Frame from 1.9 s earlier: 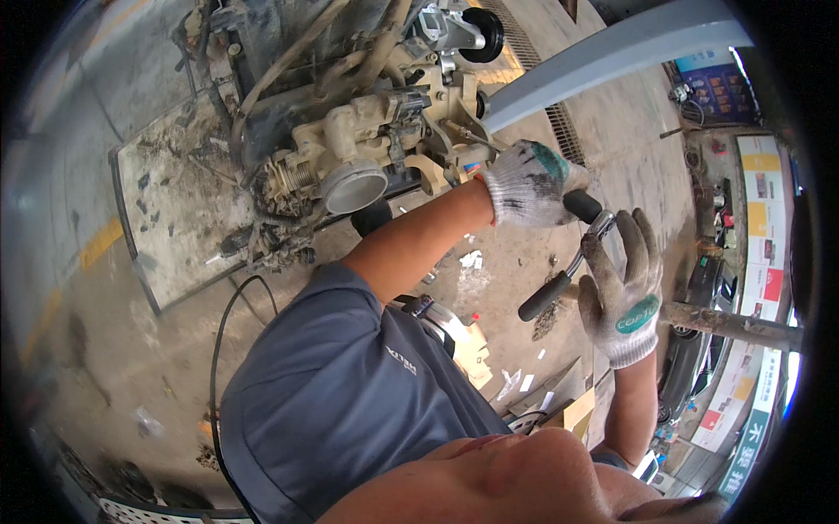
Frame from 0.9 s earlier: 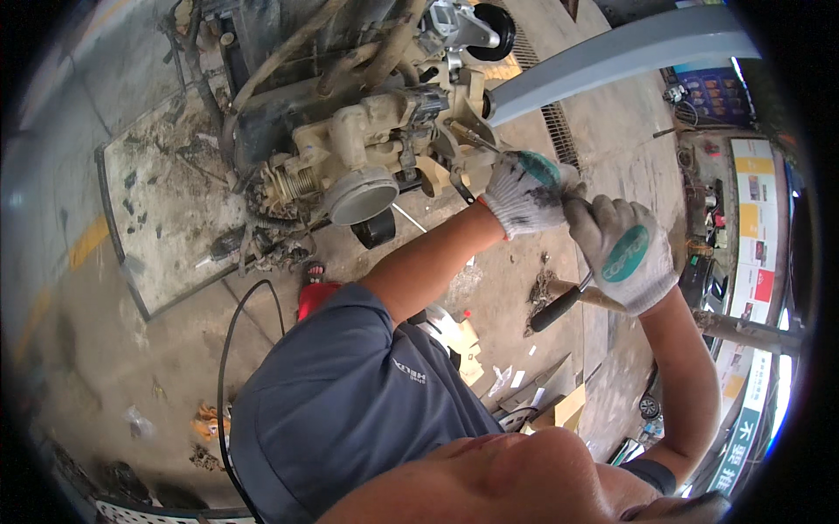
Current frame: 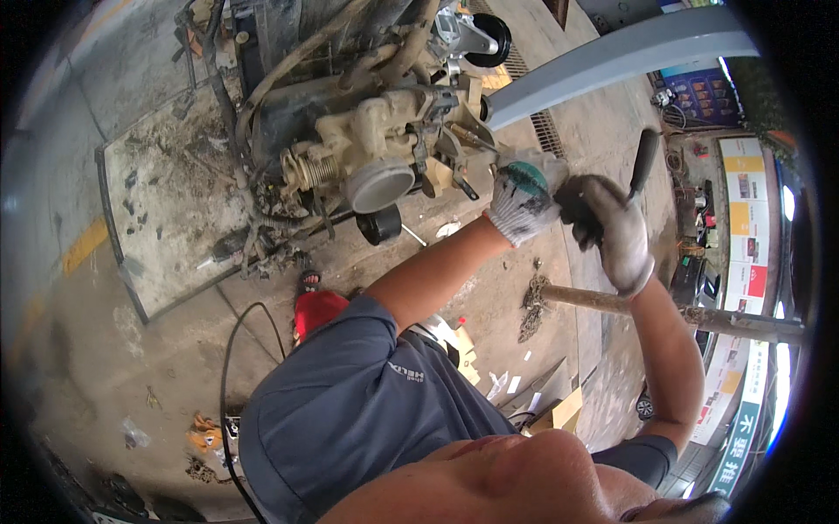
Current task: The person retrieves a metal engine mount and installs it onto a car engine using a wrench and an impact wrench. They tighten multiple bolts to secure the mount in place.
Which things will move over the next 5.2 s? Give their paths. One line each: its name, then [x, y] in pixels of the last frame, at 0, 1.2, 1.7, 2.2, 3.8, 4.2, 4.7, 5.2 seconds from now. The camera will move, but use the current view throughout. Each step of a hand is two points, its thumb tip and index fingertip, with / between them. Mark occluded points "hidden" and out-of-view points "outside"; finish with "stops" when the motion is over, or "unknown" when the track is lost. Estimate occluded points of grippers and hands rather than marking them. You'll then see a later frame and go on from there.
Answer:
ratchet wrench with black grip: [633, 194] [634, 199] [581, 273] [640, 189] [585, 214] [584, 203] [579, 208] [566, 326]
long socket extension bar: [498, 152] [499, 152] [494, 154] [494, 153] [490, 142] [486, 139] [485, 144] [501, 142]
left hand: [563, 198]/[557, 187] [569, 194]/[559, 189] [571, 185]/[560, 179] [566, 183]/[549, 181] [546, 183]/[545, 166] [545, 175]/[544, 157] [539, 181]/[543, 165] [547, 204]/[555, 182]
right hand: [580, 204]/[569, 188] [584, 202]/[573, 187] [570, 218]/[565, 181] [583, 206]/[574, 192] [567, 201]/[576, 191] [573, 183]/[573, 176] [579, 190]/[574, 199] [582, 257]/[586, 216]

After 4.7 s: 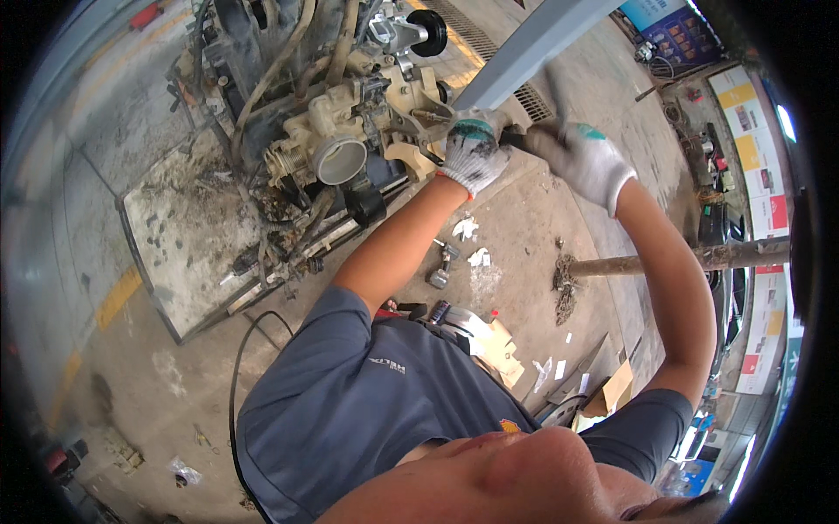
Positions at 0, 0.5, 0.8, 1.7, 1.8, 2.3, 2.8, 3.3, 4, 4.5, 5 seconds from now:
ratchet wrench with black grip: [540, 149] [549, 255] [502, 233] [513, 218] [547, 113] [501, 178] [500, 217] [514, 96] [542, 118] [487, 178] [486, 191]
long socket extension bar: [447, 122] [450, 111] [438, 110] [415, 124] [418, 130] [417, 130] hidden hidden [413, 131] [413, 126] [409, 123]
left hand: [506, 141]/[505, 126] [509, 154]/[510, 132] [484, 142]/[480, 131] [489, 152]/[486, 133] [492, 142]/[485, 123] [490, 155]/[489, 131] [475, 163]/[479, 135] [433, 137]/[427, 108] [486, 156]/[480, 137] [487, 151]/[477, 133] [483, 149]/[478, 129]
right hand: [533, 132]/[536, 144] [545, 185]/[532, 144] [506, 174]/[491, 139] [499, 164]/[500, 138] [497, 144]/[500, 135] [492, 176]/[487, 142] [487, 174]/[493, 146] [471, 139]/[491, 157] [493, 157]/[502, 153] [487, 163]/[497, 139] [499, 167]/[509, 151]

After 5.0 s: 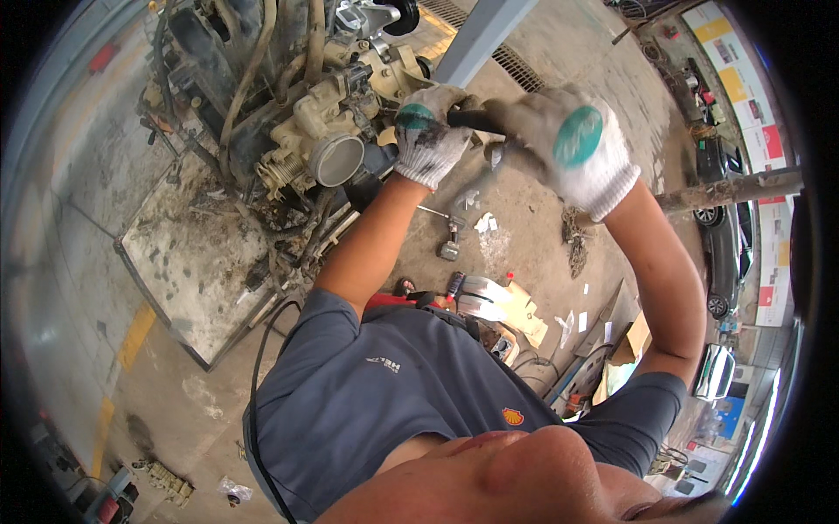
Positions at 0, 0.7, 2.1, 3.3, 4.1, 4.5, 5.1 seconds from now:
ratchet wrench with black grip: [490, 165] [500, 125] [526, 158] [529, 139] [561, 85] [540, 123] [534, 48]
long socket extension bar: [397, 106] [398, 110] [436, 95] [435, 97] [474, 98] [464, 95] [447, 89]
left hand: [477, 121]/[468, 101] [477, 123]/[469, 107] [509, 99]/[498, 99] [511, 112]/[499, 101] [545, 115]/[534, 94] [512, 91]/[510, 69] [548, 96]/[532, 73]
right hand: [500, 139]/[507, 120] [503, 138]/[505, 109] [538, 139]/[531, 113] [533, 111]/[537, 92] [545, 51]/[556, 19] [508, 183]/[529, 141] [529, 27]/[527, 23]

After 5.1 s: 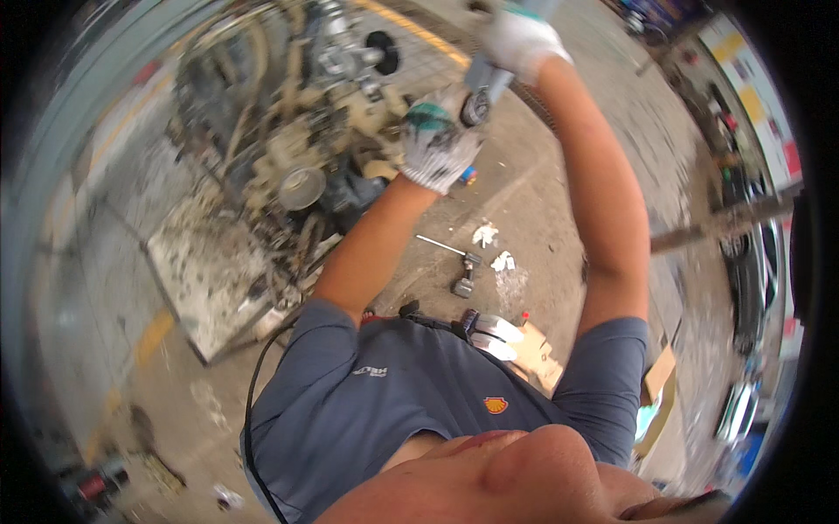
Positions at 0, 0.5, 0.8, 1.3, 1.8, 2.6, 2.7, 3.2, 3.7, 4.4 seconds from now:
ratchet wrench with black grip: [481, 72] [486, 125] [519, 68] [462, 134] [519, 140] [517, 145] [497, 142] [505, 90] [493, 103] [471, 129]
left hand: [498, 117]/[482, 98] [504, 114]/[497, 101] [492, 118]/[477, 103] [491, 111]/[486, 102] [489, 106]/[475, 99] [489, 103]/[479, 105] [489, 110]/[482, 113] [479, 101]/[460, 89] [482, 134]/[472, 113] [486, 137]/[476, 123]
right hand: [470, 52]/[474, 49] [398, 191]/[367, 175] [475, 28]/[456, 21] [385, 201]/[351, 187] [512, 162]/[508, 132] [505, 184]/[522, 144] [458, 217]/[446, 198] [509, 77]/[495, 56] [403, 53]/[365, 28] [378, 143]/[340, 121]

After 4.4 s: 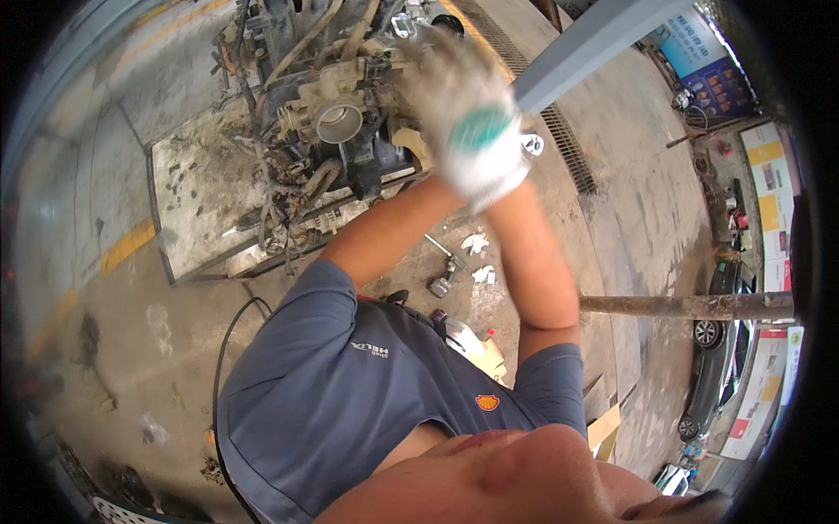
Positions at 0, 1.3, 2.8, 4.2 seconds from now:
ratchet wrench with black grip: [518, 138] [565, 296] [472, 255] hidden
long socket extension bar: hidden [520, 171] [423, 244] [503, 112]
cordless impact wrench: [447, 274] hidden [446, 281] [616, 198]
left hand: [533, 147]/[528, 132] [570, 254]/[571, 240] [434, 241]/[433, 245] [520, 92]/[535, 122]
right hand: [441, 109]/[416, 75] [548, 272]/[570, 259] [444, 279]/[446, 278] [597, 225]/[599, 194]

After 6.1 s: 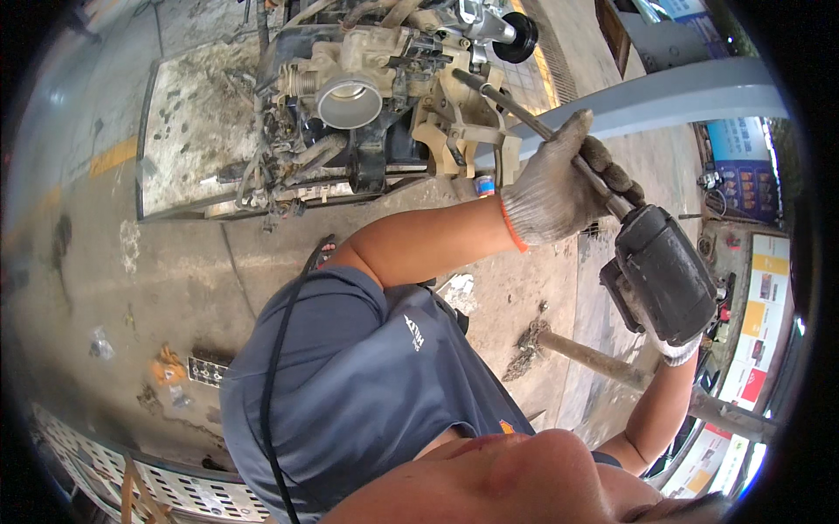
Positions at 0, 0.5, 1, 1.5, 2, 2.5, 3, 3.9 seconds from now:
long socket extension bar: [541, 130] [534, 144] [528, 127] [521, 113] [567, 139] [541, 122] [551, 149] [548, 134]
cordless impact wrench: [658, 278] hidden hidden hidden [677, 255] [673, 251] [648, 266] [685, 278]
left hand: [576, 106]/[586, 156] [563, 118]/[573, 167] [549, 97]/[570, 145] [551, 75]/[559, 116] [561, 87]/[564, 121] [574, 101]/[579, 139] [592, 144]/[593, 169] [584, 115]/[597, 145]

